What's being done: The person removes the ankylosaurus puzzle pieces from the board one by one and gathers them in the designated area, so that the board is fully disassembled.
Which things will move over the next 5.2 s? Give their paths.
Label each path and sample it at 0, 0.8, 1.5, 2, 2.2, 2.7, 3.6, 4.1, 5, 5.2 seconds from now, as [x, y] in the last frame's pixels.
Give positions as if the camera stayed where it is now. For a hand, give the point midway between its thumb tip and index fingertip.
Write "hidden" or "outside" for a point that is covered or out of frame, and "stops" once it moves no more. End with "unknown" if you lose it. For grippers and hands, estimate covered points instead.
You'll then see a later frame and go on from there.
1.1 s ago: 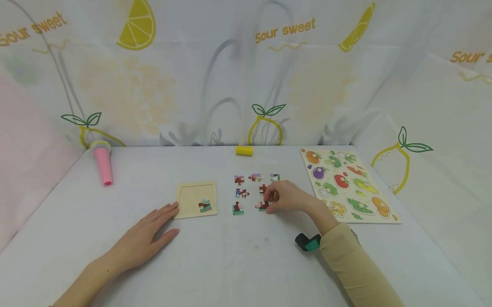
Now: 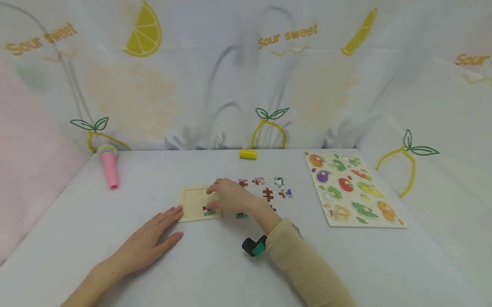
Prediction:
green and brown corner puzzle piece: [209, 210] [208, 209] [209, 209] [209, 209] [209, 210] [209, 208] [235, 200] [282, 200] [284, 210] [284, 211]
right hand: [203, 203] [202, 210] [202, 212] [203, 212] [203, 212] [201, 212] [228, 198] [275, 201] [278, 208] [278, 208]

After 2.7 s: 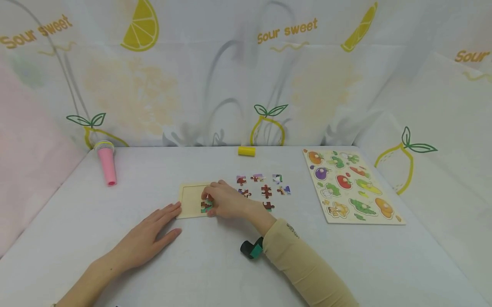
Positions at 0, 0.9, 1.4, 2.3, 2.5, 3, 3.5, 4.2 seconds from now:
green and brown corner puzzle piece: [207, 205] [233, 197] [280, 197] [283, 207] stops
right hand: [200, 209] [227, 195] [273, 198] [276, 205] [276, 205] stops

